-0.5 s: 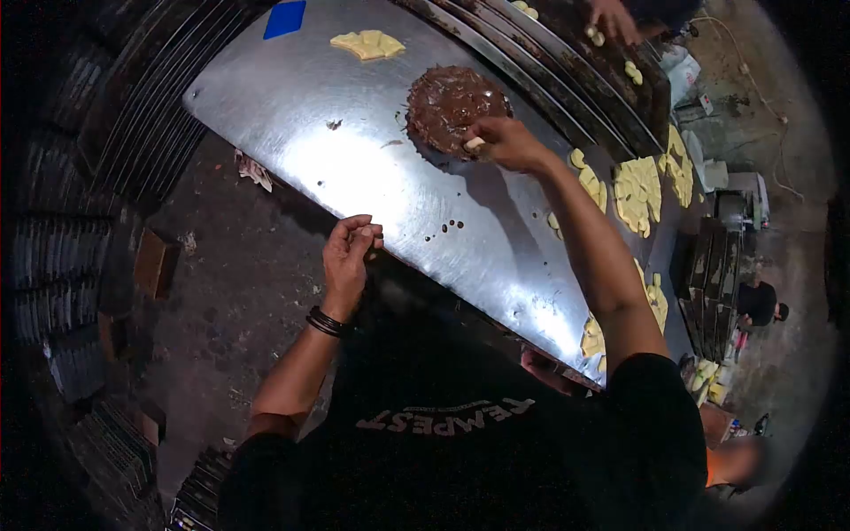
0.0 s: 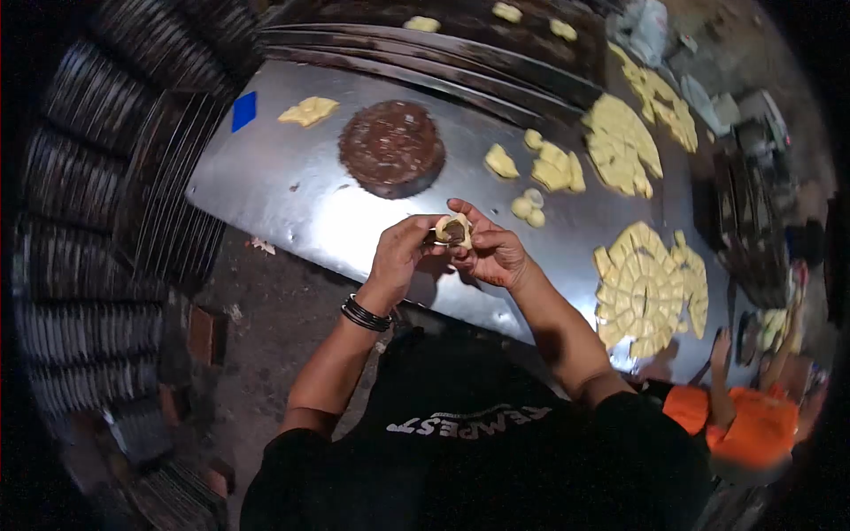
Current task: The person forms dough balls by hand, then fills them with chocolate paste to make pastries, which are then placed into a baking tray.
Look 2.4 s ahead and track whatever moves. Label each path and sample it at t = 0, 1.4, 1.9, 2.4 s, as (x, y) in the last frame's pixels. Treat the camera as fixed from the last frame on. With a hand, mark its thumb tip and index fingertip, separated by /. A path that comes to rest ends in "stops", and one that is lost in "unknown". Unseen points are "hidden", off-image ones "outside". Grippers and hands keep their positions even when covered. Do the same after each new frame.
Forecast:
small chocolate-filled dough ball: (453, 231) hidden hidden (571, 220)
left hand: (421, 216)/(447, 219) (489, 267)/(496, 264) (492, 245)/(494, 241) (532, 151)/(537, 184)
right hand: (479, 240)/(453, 208) (536, 312)/(534, 305) (574, 276)/(576, 269) (574, 206)/(574, 211)

